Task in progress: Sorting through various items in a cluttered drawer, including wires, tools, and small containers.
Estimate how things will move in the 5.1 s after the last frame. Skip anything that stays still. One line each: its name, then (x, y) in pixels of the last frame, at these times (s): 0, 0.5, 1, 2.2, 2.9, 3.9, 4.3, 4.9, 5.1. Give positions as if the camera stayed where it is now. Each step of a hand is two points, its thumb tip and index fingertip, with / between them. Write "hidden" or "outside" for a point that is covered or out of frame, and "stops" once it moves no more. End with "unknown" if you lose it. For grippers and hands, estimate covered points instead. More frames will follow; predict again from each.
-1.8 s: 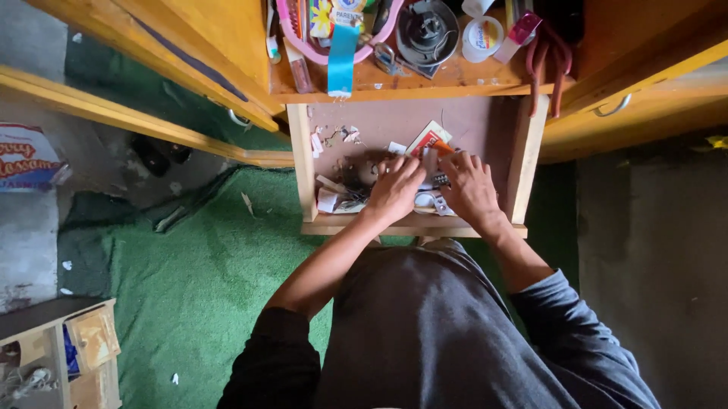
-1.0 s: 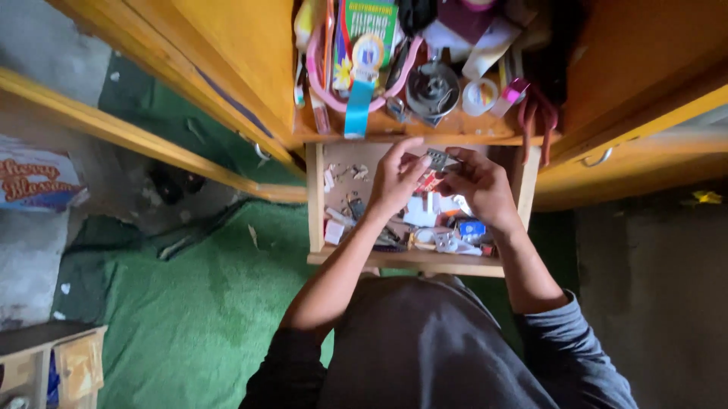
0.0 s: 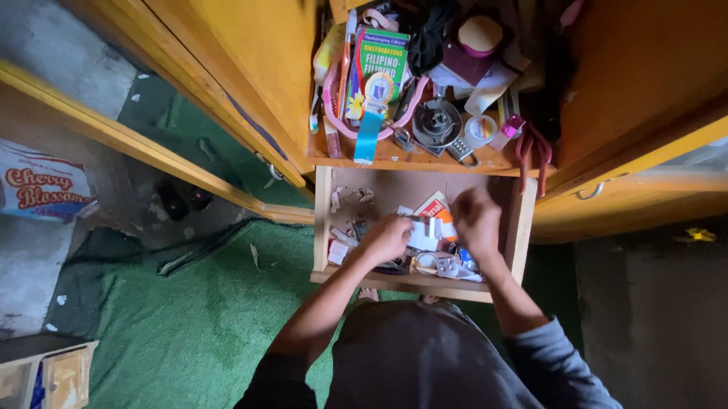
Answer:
wooden stick: hidden hidden hidden (438, 243) hidden (462, 232) stops
bunch of metal keys and tools: hidden hidden hidden (385, 209) (364, 196) (366, 213) stops
tangled wire and metal ring bundle: hidden hidden (403, 225) (403, 225) (403, 225) (392, 236) (407, 225) stops
left hand: (407, 238)/(413, 233) (390, 255)/(397, 251) (364, 256)/(371, 250) (388, 211)/(398, 205) (376, 209)/(371, 217) (373, 266)/(372, 258) (367, 262)/(369, 258) (376, 255)/(381, 251) (396, 261)/(399, 259)
right hand: (448, 200)/(456, 203) (414, 269)/(416, 241) (423, 257)/(426, 250) (441, 227)/(432, 226) (455, 222)/(456, 212) (392, 261)/(402, 253) (409, 249)/(413, 237) (425, 232)/(423, 221) (453, 235)/(453, 222)

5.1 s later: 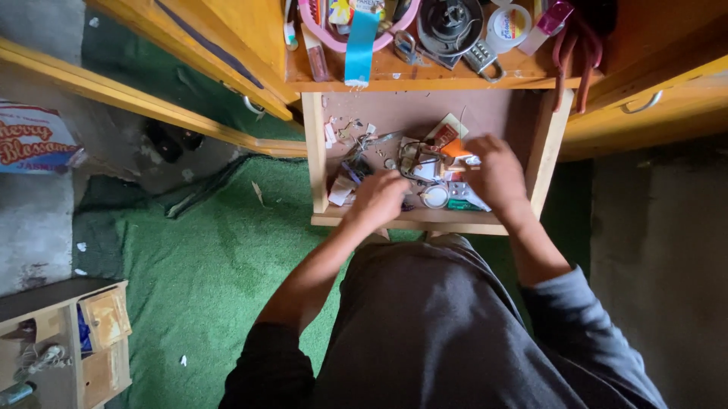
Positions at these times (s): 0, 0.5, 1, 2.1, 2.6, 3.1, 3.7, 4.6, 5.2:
small blue box: (494, 181) (492, 175) (474, 191) stops
small white box: (341, 191) (341, 191) (341, 191) (341, 191) (341, 191) (341, 191) hidden hidden (362, 132)
flat dark gray rectangular piece: (356, 168) hidden hidden hidden hidden hidden hidden (403, 174) (446, 135)
wooden stick: (461, 168) (461, 168) (461, 168) hidden (409, 60) (381, 45) (344, 25) stops
left hand: (400, 198)/(403, 195) (463, 187)/(463, 186) (402, 184)/(409, 177) (405, 201)/(401, 195) (390, 201)/(390, 195) (360, 191)/(374, 184) (358, 176)/(354, 159) (343, 192)/(341, 180) (348, 120)/(362, 114)
right hand: (464, 167)/(465, 151) (496, 187)/(507, 171) (488, 200)/(499, 188) (464, 178)/(462, 161) (416, 90)/(432, 101) unknown

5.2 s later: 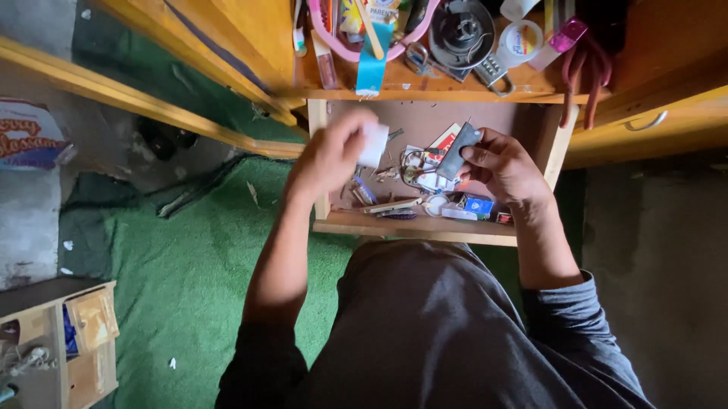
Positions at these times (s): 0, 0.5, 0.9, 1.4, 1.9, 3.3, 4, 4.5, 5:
small blue box: (478, 206) (478, 206) (478, 206) (478, 206) (472, 206) (461, 134) outside hidden hidden
small white box: (372, 144) (395, 11) (384, 30) stops
flat dark gray rectangular piece: (458, 151) (454, 159) (427, 176) (404, 191) stops
yellow utility knife: hidden hidden hidden (374, 171) (368, 165) hidden (357, 27) stops
left hand: (362, 135)/(376, 129) (388, 16)/outside (390, 96)/(395, 97) (387, 218)/(386, 206) (378, 182)/(385, 175) (354, 11)/outside (363, 140)/(365, 146) (373, 196)/(380, 188) (449, 213)/(452, 217)
right hand: (464, 152)/(462, 148) (457, 162)/(456, 159) (435, 181)/(432, 177) (428, 181)/(422, 172) (474, 215)/(472, 194) (460, 153)/(464, 127) (389, 9)/outside (459, 111)/(456, 115) (487, 221)/(484, 213)

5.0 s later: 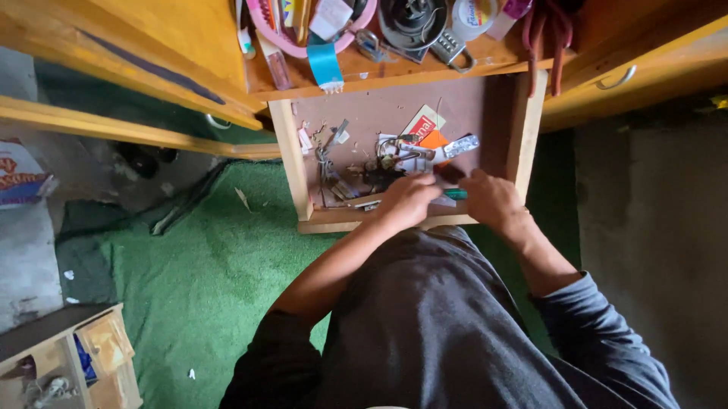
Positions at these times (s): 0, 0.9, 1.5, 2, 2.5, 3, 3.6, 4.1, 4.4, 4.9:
red and white Signal card: (423, 125) (423, 125) (423, 125) (423, 125) (423, 125) (423, 125) (435, 164) stops
green plastic lighter: (455, 194) (454, 188) (416, 156) (405, 196) (423, 203) stops
left hand: (429, 197)/(432, 201) (448, 194)/(451, 184) (428, 168)/(426, 158) (403, 206)/(406, 197) (363, 194)/(367, 185) (367, 169)/(373, 149) (372, 161)/(382, 149) (369, 174)/(364, 154) (353, 131)/(316, 102) (356, 156)/(327, 126)
right hand: (470, 199)/(466, 190) (452, 182)/(449, 182) (478, 196)/(484, 186) (442, 189)/(449, 180) (452, 202)/(454, 185) (439, 163)/(433, 139) (459, 165)/(454, 154) (450, 163)/(443, 149) (463, 148)/(464, 115) (481, 98)/(507, 56)

